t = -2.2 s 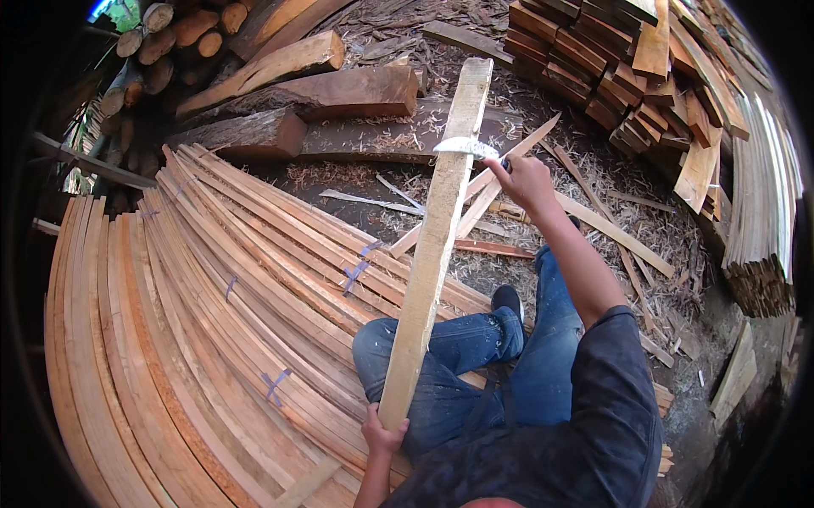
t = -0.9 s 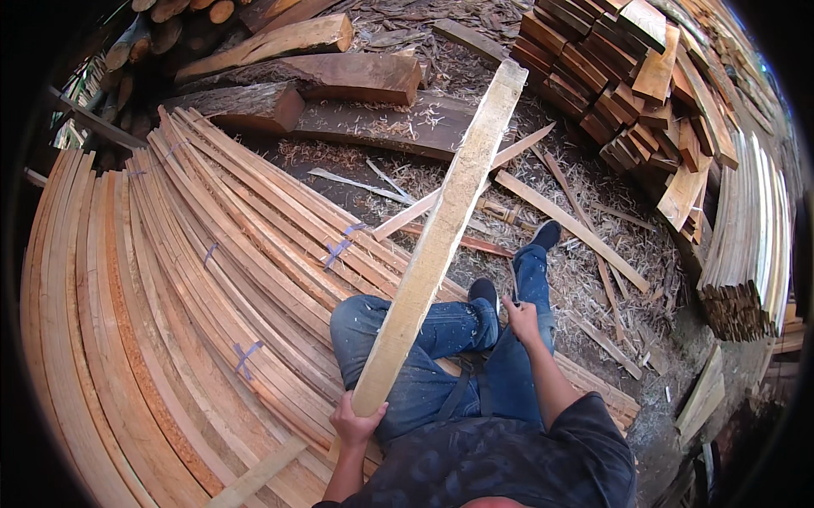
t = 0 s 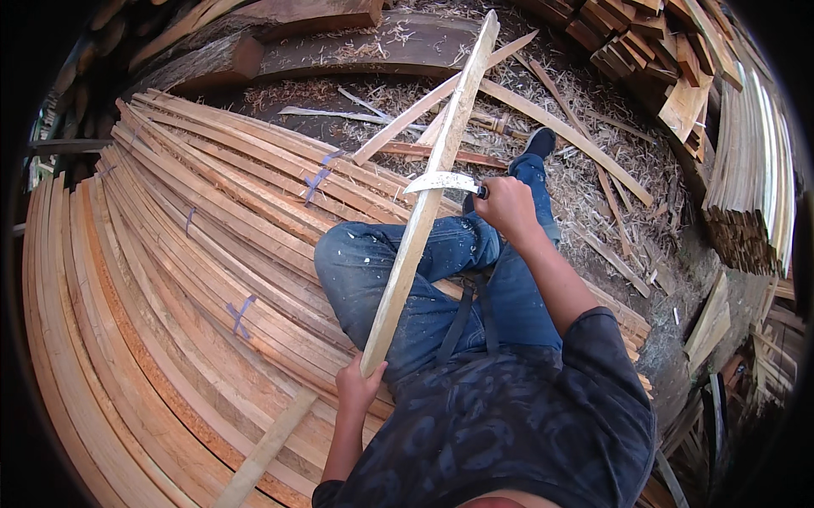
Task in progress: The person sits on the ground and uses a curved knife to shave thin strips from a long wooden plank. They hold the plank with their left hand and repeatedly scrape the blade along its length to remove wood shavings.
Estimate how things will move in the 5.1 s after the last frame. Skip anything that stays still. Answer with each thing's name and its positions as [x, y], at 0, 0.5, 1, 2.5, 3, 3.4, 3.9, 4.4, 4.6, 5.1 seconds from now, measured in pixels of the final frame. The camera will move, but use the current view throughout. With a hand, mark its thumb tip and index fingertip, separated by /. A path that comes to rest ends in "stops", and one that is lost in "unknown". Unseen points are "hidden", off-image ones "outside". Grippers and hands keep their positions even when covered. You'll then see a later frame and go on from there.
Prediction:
long pale wooden plank: [429, 201] [424, 190] [431, 194] [433, 181] [438, 178] [432, 181] [430, 186] [426, 184] [413, 202] [416, 185]
curved knife with dark handle: [455, 182] [449, 163] [453, 149] [495, 93] [519, 65] [483, 87] [486, 84] [440, 145] [448, 125] [473, 125]
right hand: [480, 196]/[485, 195] [478, 176]/[486, 176] [486, 166]/[495, 167] [519, 116]/[528, 119] [532, 93]/[540, 95] [508, 105]/[518, 107] [510, 100]/[520, 102] [468, 159]/[477, 155] [474, 136]/[484, 135] [497, 139]/[505, 143]

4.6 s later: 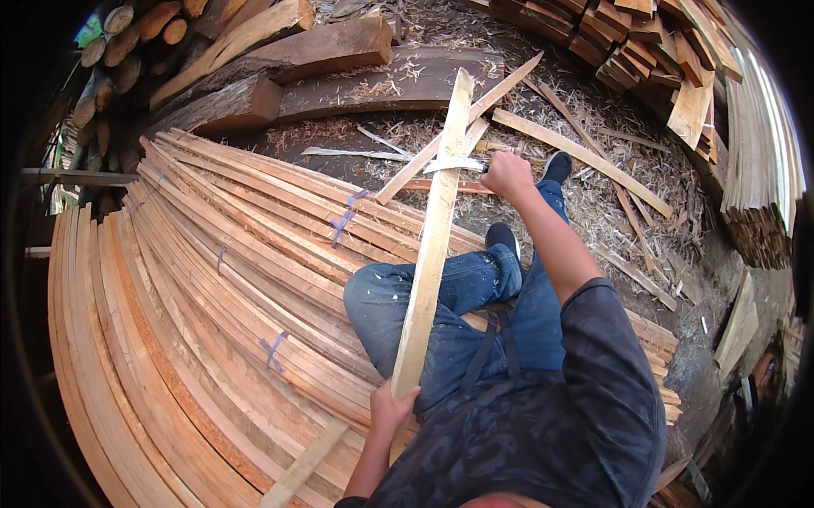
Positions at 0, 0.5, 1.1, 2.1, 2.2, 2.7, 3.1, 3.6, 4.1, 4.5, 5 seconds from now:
long pale wooden plank: [435, 241] [437, 225] [437, 217] [427, 281] [418, 286] [403, 311] [409, 308] [412, 311] [412, 307] stops
curved knife with dark handle: [463, 164] [486, 164] [539, 133] [455, 250] [474, 255] [425, 302] [440, 273] [440, 274] [434, 298] [433, 274] [444, 269]
left hand: [420, 387]/[408, 379] [421, 390]/[408, 381] [418, 390]/[406, 381] [439, 367]/[437, 348] [434, 366]/[425, 348] [418, 381]/[393, 363] [427, 372]/[394, 358] [434, 367]/[398, 355] [434, 361]/[398, 353] stops
right hand: [488, 173]/[498, 171] [510, 176]/[518, 178] [531, 152]/[539, 164] [446, 265]/[450, 282] [465, 273]/[475, 285] [451, 303]/[455, 297] [467, 271]/[471, 263] [467, 274]/[474, 272] [462, 295]/[464, 287] [461, 274]/[465, 269] [463, 280]/[479, 279]

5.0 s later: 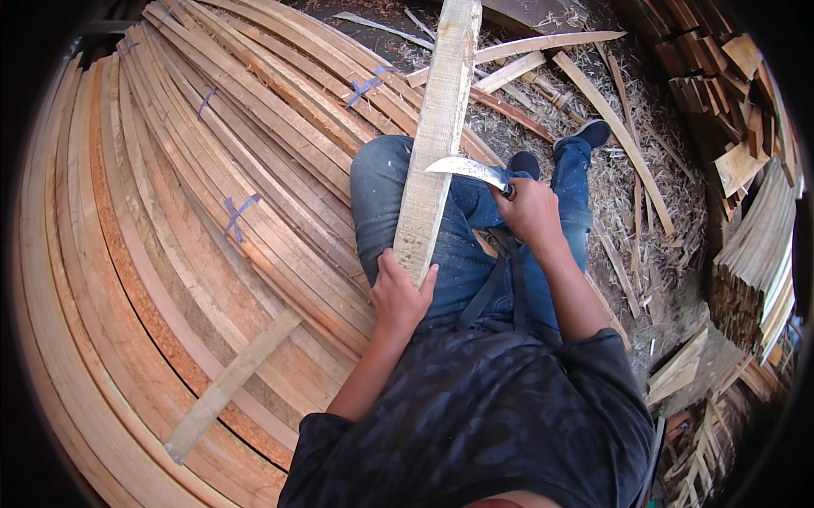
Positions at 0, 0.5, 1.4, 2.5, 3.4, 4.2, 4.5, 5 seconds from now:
long pale wooden plank: [425, 197] [427, 197] [423, 196] [392, 184] [397, 196] [398, 191] [395, 191] [414, 194]
curved knife with dark handle: [478, 171] [551, 81] [455, 112] [538, 205] [429, 88] [423, 68] [403, 82] [488, 44]
left hand: [434, 268]/[390, 248] [435, 264]/[391, 246] [432, 265]/[388, 249] [392, 291]/[390, 262] [400, 278]/[403, 275] [403, 280]/[402, 278] stops
right hand: [495, 191]/[511, 197] [569, 109]/[580, 116] [495, 120]/[506, 119] [522, 206]/[526, 229] [470, 100]/[480, 100] [461, 75]/[470, 74] [442, 95]/[452, 95] [496, 73]/[507, 84]

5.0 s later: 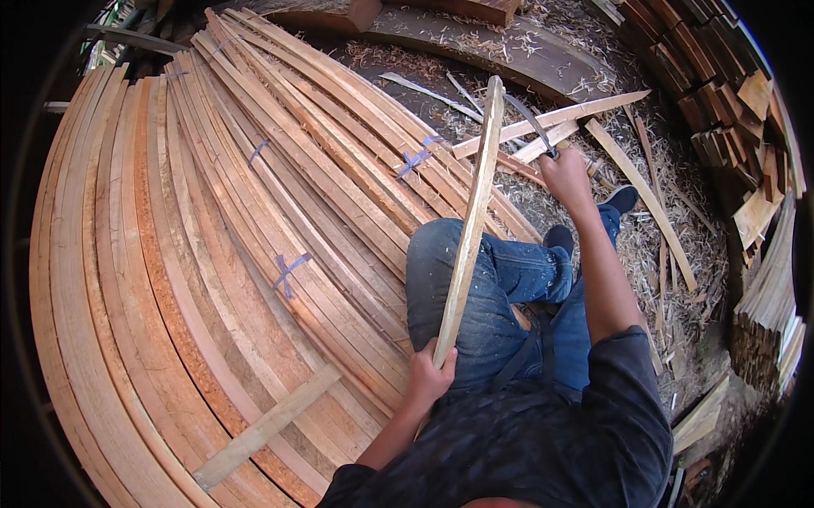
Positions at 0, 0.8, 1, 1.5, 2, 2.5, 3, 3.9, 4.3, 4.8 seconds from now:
long pale wooden plank: [463, 269] [453, 265] [456, 264] [459, 263] [454, 264] [448, 265] [444, 267] [459, 264] [468, 264] [469, 266]
curved knife with dark handle: [535, 126] [505, 106] [509, 119] [493, 101] [478, 163] [486, 110] [464, 134] [479, 174] [573, 72] [520, 136]
right hand: [542, 157]/[551, 166] [537, 128]/[549, 128] [527, 143]/[538, 146] [526, 121]/[536, 122] [507, 172]/[519, 176] [508, 143]/[514, 144] [493, 148]/[504, 148] [514, 177]/[525, 176] [587, 98]/[595, 102] [552, 148]/[561, 146]

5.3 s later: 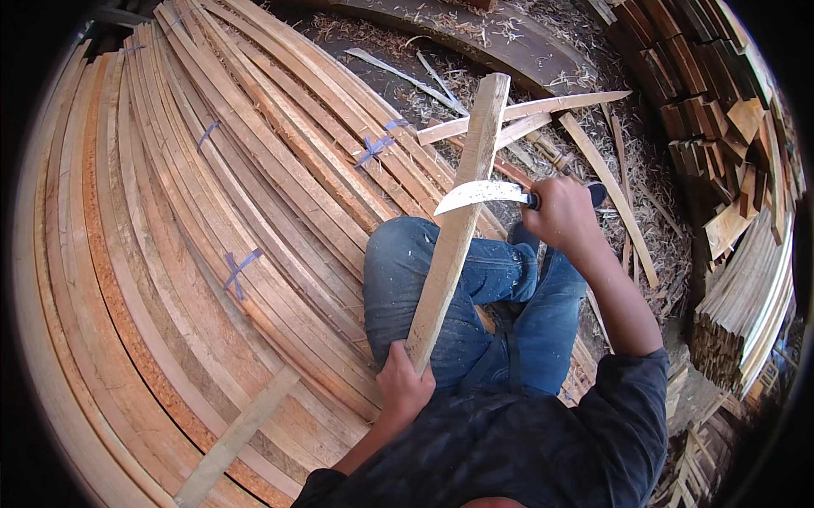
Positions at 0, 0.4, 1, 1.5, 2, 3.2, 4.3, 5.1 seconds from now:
long pale wooden plank: [445, 269] [450, 271] [449, 271] [419, 270] [407, 277] [402, 281] [412, 268] [421, 268]
curved knife with dark handle: [495, 192] [591, 74] [562, 82] [514, 265] [436, 240] [509, 123] [446, 167] [551, 72]
left hand: [425, 358]/[407, 344] [430, 360]/[404, 341] [430, 353]/[405, 338] [414, 356]/[407, 344] [405, 353]/[408, 343] [403, 357]/[414, 345] [411, 350]/[410, 340] [415, 354]/[416, 345]
right hand: [532, 202]/[541, 202] [602, 111]/[611, 119] [590, 113]/[599, 115] [495, 274]/[501, 291] [463, 260]/[465, 253] [512, 154]/[521, 160] [481, 181]/[494, 178] [567, 106]/[576, 109]

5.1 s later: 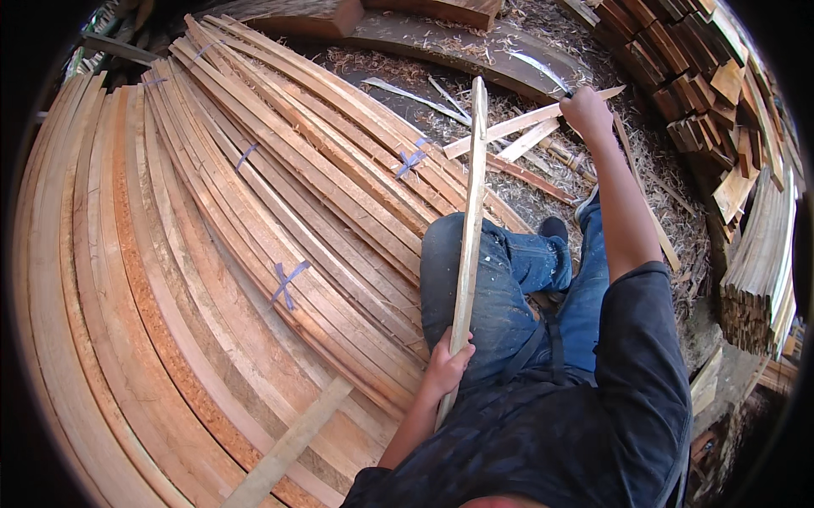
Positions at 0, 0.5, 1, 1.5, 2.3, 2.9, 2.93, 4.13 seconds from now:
curved knife with dark handle: [549, 75] [503, 86] [554, 239] [491, 237] [502, 111] [479, 160] [477, 171] [497, 246]
right hand: [568, 101]/[576, 103] [533, 109]/[541, 108] [553, 239]/[554, 255] [503, 250]/[513, 253] [524, 134]/[533, 133] [510, 163]/[516, 161] [515, 153]/[521, 152] [498, 252]/[505, 259]

